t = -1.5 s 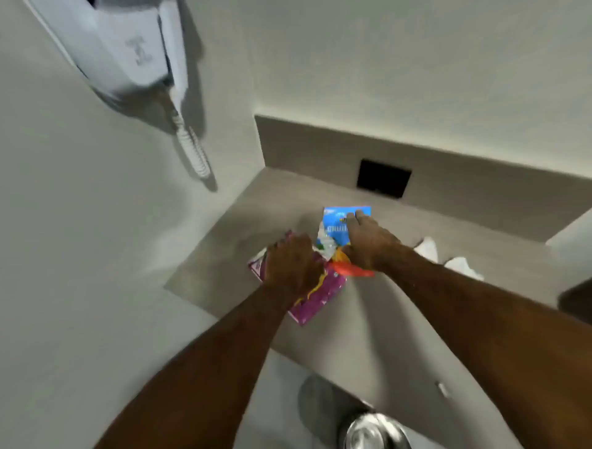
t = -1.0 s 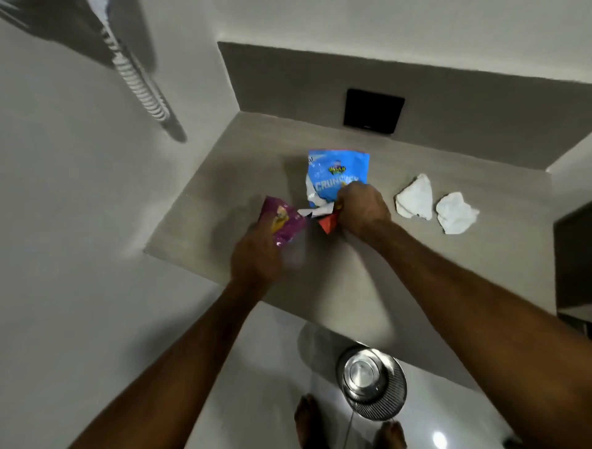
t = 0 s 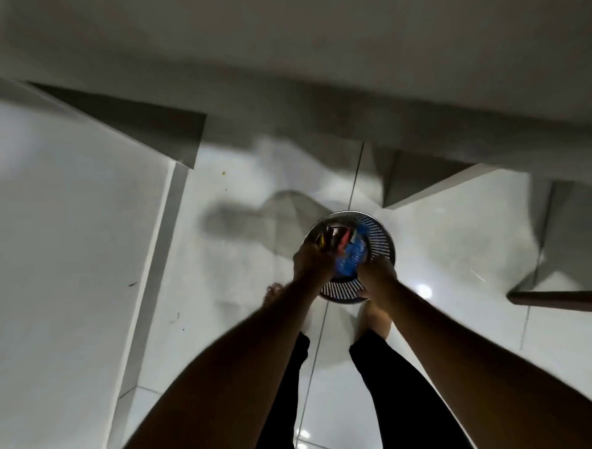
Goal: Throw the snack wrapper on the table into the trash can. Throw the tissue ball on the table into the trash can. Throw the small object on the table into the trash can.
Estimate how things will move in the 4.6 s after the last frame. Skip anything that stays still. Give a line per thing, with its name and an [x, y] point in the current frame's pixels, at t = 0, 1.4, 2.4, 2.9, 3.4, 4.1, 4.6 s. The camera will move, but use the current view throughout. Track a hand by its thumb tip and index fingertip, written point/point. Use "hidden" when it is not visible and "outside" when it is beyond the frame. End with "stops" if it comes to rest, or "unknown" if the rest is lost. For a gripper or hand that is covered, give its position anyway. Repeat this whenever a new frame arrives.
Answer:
small white stub: outside outside outside outside [383, 162] [309, 284] hidden

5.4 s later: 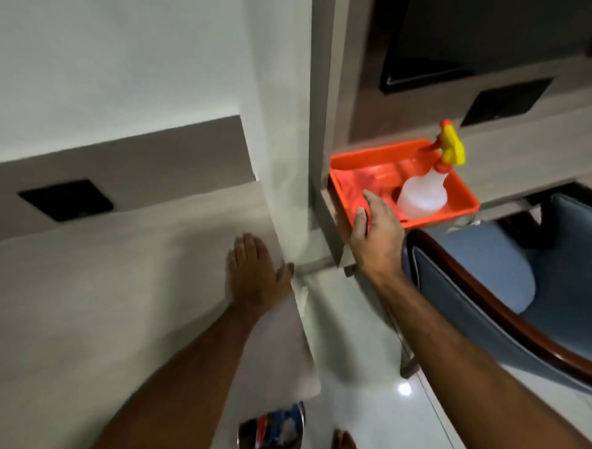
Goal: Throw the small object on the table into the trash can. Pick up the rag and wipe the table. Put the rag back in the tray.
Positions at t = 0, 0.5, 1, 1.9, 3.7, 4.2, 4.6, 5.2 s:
red rag: [356, 188] [345, 248] [329, 333] [327, 426] [65, 412] outside [290, 439] [266, 438]
round metal trash can: [272, 429] [272, 429] [272, 429] [257, 434] outside outside outside outside
left hand: [288, 265]/[252, 241] [291, 265]/[255, 236] [265, 405]/[264, 385] outside outside outside outside [250, 425]/outside

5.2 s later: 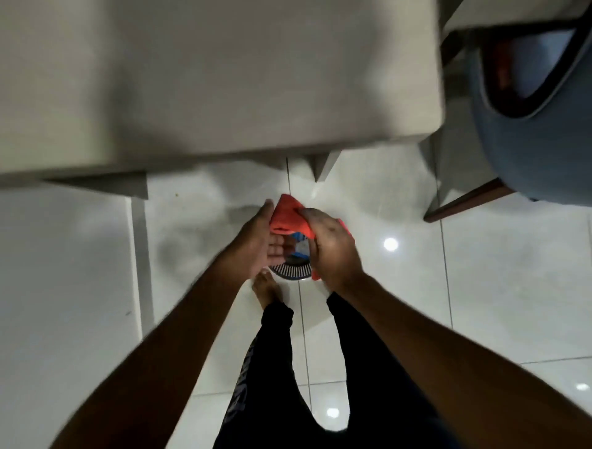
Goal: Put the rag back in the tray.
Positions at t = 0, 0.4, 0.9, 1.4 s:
red rag: [296, 219] [342, 257] hidden outside
left hand: [278, 202]/[294, 234] [360, 166]/[403, 181] unknown
right hand: [310, 240]/[304, 213] [276, 311]/[392, 123] unknown

